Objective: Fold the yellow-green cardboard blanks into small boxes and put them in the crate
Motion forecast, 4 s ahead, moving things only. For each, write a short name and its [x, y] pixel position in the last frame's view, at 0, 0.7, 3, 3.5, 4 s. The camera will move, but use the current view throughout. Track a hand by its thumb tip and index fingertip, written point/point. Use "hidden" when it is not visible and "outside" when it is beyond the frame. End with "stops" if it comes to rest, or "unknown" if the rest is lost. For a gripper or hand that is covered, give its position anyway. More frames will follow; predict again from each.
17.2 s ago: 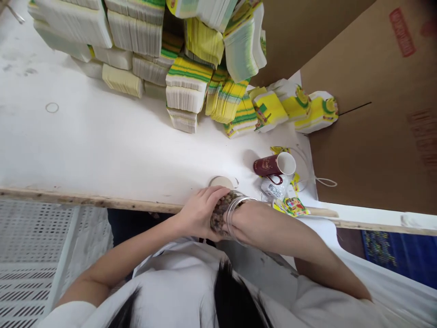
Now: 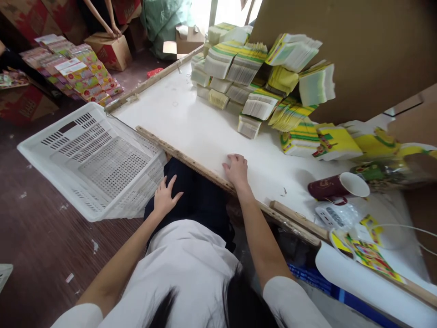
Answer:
bundle of yellow-green cardboard blanks: [220, 60] [220, 60] [211, 56] [198, 129] [200, 128]
left hand: [181, 191]/[174, 176] [179, 190]/[176, 189] unknown
right hand: [224, 163]/[228, 156] [224, 163]/[226, 155] [196, 61]/[200, 45] [200, 144]/[186, 130] [199, 137]/[198, 112]

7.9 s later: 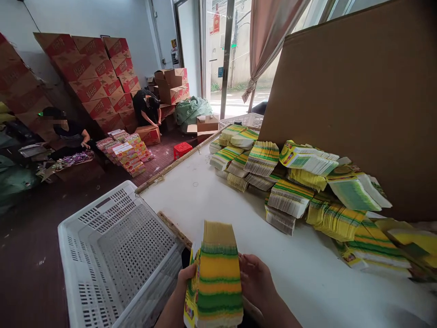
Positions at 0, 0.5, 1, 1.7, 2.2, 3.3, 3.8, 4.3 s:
bundle of yellow-green cardboard blanks: [216, 275] [224, 292] [236, 319] [235, 304] [224, 284] [210, 260] [206, 252] [191, 210]

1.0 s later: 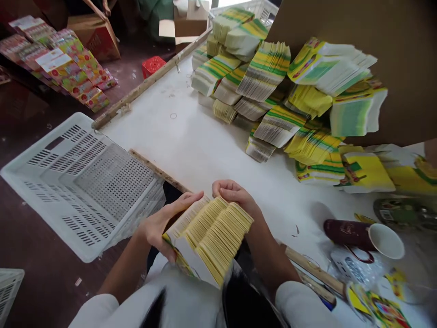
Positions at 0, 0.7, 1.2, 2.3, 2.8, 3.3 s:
bundle of yellow-green cardboard blanks: [208, 237] [208, 229] [198, 214] [186, 191] [181, 185] [163, 145]
right hand: [221, 190]/[219, 199] [248, 197]/[246, 207] [245, 198]/[232, 192] [214, 198]/[209, 189] [201, 209]/[205, 216] [223, 220]/[229, 228]

